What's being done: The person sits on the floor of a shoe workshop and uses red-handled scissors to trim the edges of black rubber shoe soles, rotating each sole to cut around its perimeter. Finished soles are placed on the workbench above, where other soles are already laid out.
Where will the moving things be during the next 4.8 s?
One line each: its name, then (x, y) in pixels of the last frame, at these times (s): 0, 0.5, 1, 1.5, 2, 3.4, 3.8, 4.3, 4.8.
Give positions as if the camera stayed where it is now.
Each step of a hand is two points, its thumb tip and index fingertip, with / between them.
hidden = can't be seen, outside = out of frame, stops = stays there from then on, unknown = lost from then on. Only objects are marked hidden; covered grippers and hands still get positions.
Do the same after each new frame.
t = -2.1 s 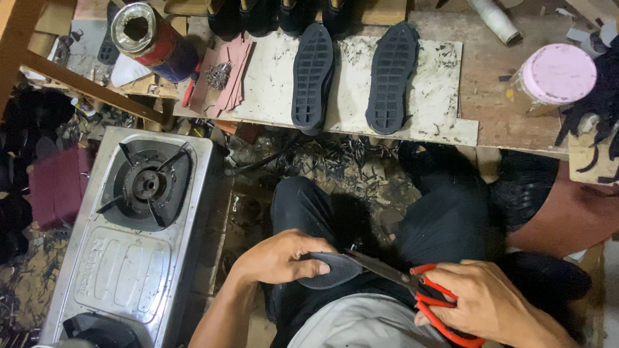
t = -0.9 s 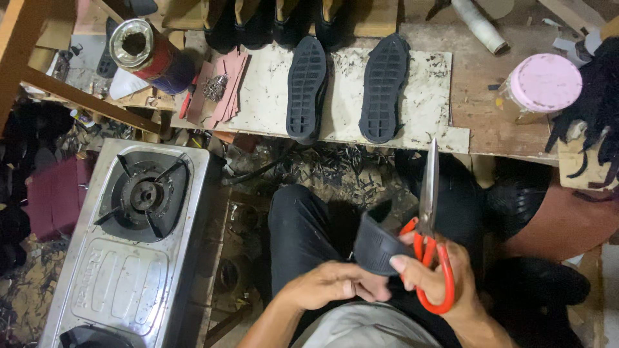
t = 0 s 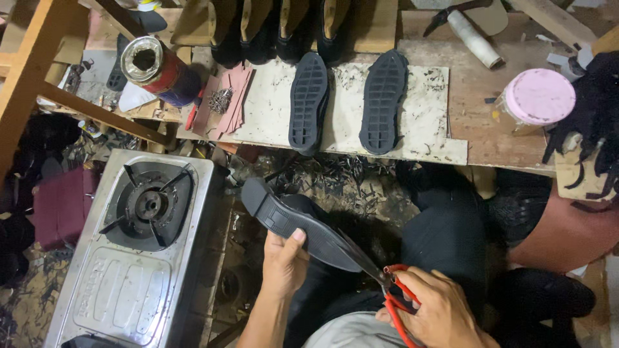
red-handled scissors: (385, 280) (385, 285) (384, 285) (388, 290) (384, 288) (376, 299) (375, 285) (388, 283) (379, 274)
black rubber shoe sole: (302, 228) (303, 234) (307, 238) (313, 242) (316, 246) (322, 262) (348, 280) (343, 270) (324, 243)
left hand: (300, 235)/(295, 216) (301, 241)/(297, 225) (309, 246)/(305, 230) (316, 254)/(317, 236) (319, 251)/(314, 227) (323, 249)/(323, 229) (347, 267)/(348, 249) (339, 259)/(336, 233) (310, 238)/(313, 216)
right hand: (381, 315)/(389, 271) (381, 323)/(391, 282) (381, 320)/(390, 282) (385, 327)/(393, 284) (384, 324)/(389, 282) (375, 327)/(382, 315) (375, 302)/(375, 294) (385, 307)/(380, 297) (371, 304)/(387, 283)

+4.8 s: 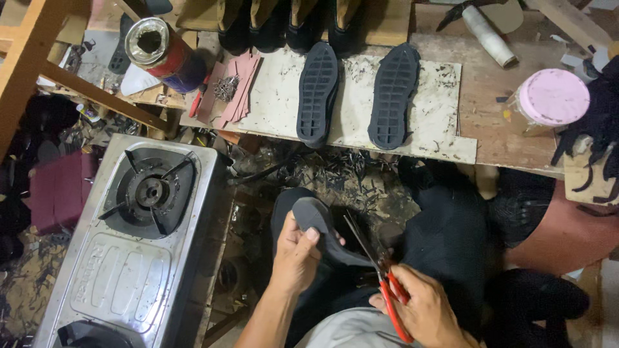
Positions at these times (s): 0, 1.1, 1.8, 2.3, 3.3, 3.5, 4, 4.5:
red-handled scissors: (380, 270) (388, 282) (397, 286) (396, 270) (403, 257) (411, 254) (418, 268) (417, 263)
black rubber shoe sole: (327, 237) (326, 256) (329, 257) (309, 271) (315, 291) (310, 253) (320, 88) (316, 89)
left hand: (313, 232)/(316, 210) (318, 254)/(328, 236) (321, 260)/(331, 236) (286, 229)/(320, 210) (323, 232)/(350, 255) (311, 225)/(316, 191) (324, 129)/(303, 129) (326, 122)/(309, 124)
right hand: (370, 299)/(387, 279) (389, 320)/(395, 282) (395, 320)/(399, 283) (393, 295)/(405, 270) (409, 287)/(419, 255) (416, 283)/(423, 255) (401, 286)/(409, 258) (389, 279)/(398, 254)

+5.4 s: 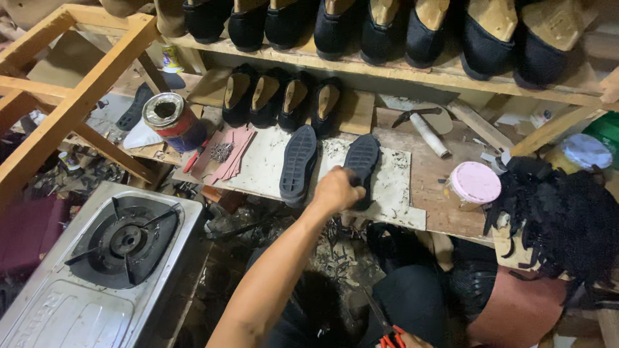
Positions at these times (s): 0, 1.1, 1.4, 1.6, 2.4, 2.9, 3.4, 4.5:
red-handled scissors: (387, 329) (371, 334) (364, 337) (363, 341) (364, 339) (353, 339) stops
black rubber shoe sole: (360, 168) (293, 246) (292, 255) (292, 258) (299, 263) (310, 293) stops
left hand: (367, 190)/(354, 172) (310, 268)/(305, 243) (308, 281)/(304, 255) (308, 284)/(304, 257) (302, 283)/(302, 265) (317, 302)/(315, 286) (315, 306)/(311, 292) (301, 297)/(297, 275)
right hand: (361, 342)/(367, 318) outside/(374, 342) outside/(368, 331) outside outside/(361, 341) outside/(359, 340) outside/(357, 342) outside/(358, 329)

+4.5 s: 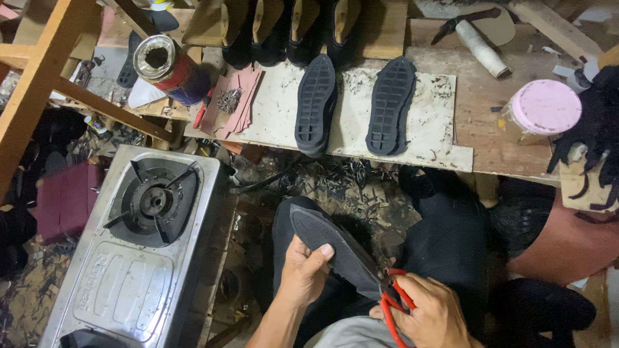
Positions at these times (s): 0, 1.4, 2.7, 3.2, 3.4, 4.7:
red-handled scissors: (384, 285) (385, 283) (398, 291) (405, 301) (403, 301) (412, 294)
black rubber shoe sole: (335, 248) (338, 259) (334, 275) (335, 281) (334, 281) (340, 294)
left hand: (329, 249)/(323, 227) (338, 265)/(340, 240) (333, 272)/(336, 265) (334, 279)/(336, 270) (333, 280)/(336, 271) (338, 295)/(339, 283)
right hand: (374, 314)/(390, 276) (380, 319)/(389, 274) (393, 326)/(401, 282) (406, 338)/(414, 302) (402, 345)/(411, 307) (412, 331)/(426, 304)

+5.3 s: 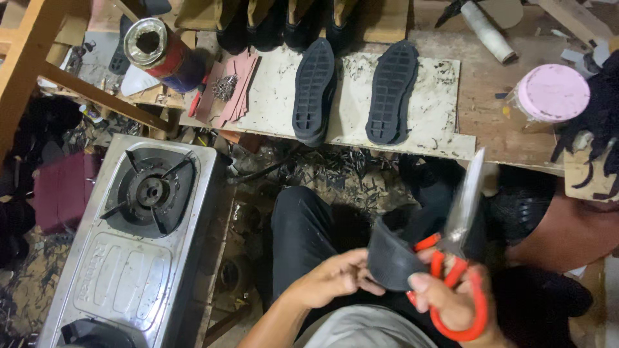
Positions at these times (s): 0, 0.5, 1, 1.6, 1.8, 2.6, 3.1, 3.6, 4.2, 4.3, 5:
red-handled scissors: (452, 246) (394, 269) (386, 279) (390, 281) (389, 279) (390, 286) (385, 285) (385, 285) (384, 289) (383, 291) (376, 290)
black rubber shoe sole: (392, 259) (308, 214) (303, 220) (304, 224) (307, 223) (314, 234) (312, 237) (322, 248) (324, 251) (325, 253) (336, 259)
left hand: (358, 279)/(389, 262) (310, 232)/(300, 203) (303, 234)/(292, 209) (307, 240)/(297, 212) (309, 243)/(300, 212) (320, 258)/(317, 224) (307, 241)/(300, 215) (320, 251)/(316, 224) (321, 250)/(318, 228) (321, 250)/(319, 228) (326, 241)/(330, 226)
right hand: (416, 277)/(415, 260) (388, 302)/(402, 279) (376, 316)/(391, 271) (385, 312)/(397, 291) (390, 312)/(393, 272) (386, 322)/(390, 274) (384, 320)/(387, 276) (385, 320)/(388, 275) (381, 321)/(393, 297) (381, 323)/(396, 306) (377, 314)/(382, 294)

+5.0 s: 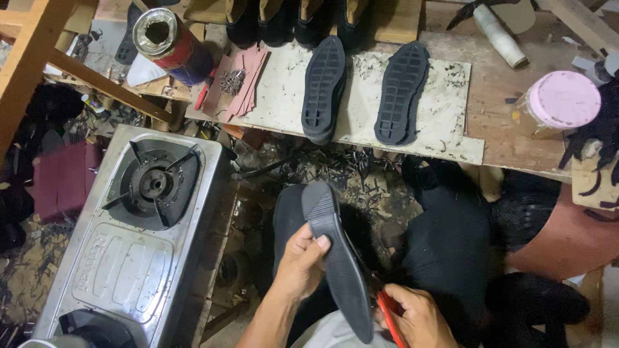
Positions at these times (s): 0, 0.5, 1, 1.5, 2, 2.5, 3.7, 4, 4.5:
red-handled scissors: (376, 290) (379, 279) (379, 278) (386, 281) (374, 275) (371, 269) (393, 284) (400, 294) (404, 293)
black rubber shoe sole: (339, 257) (350, 270) (351, 271) (340, 245) (328, 238) (336, 242) (334, 262) (330, 268) (333, 274)
left hand: (329, 239)/(333, 224) (347, 253)/(345, 224) (350, 256)/(349, 227) (333, 237)/(339, 219) (309, 223)/(316, 203) (326, 244)/(335, 229) (330, 266)/(340, 254) (326, 276)/(332, 258) (327, 282)/(336, 261)
right hand: (376, 314)/(382, 294) (380, 300)/(377, 283) (377, 292)/(383, 292) (378, 314)/(381, 302) (371, 305)/(385, 293) (359, 297)/(378, 273) (391, 322)/(395, 278) (405, 331)/(409, 313) (403, 330)/(408, 301)

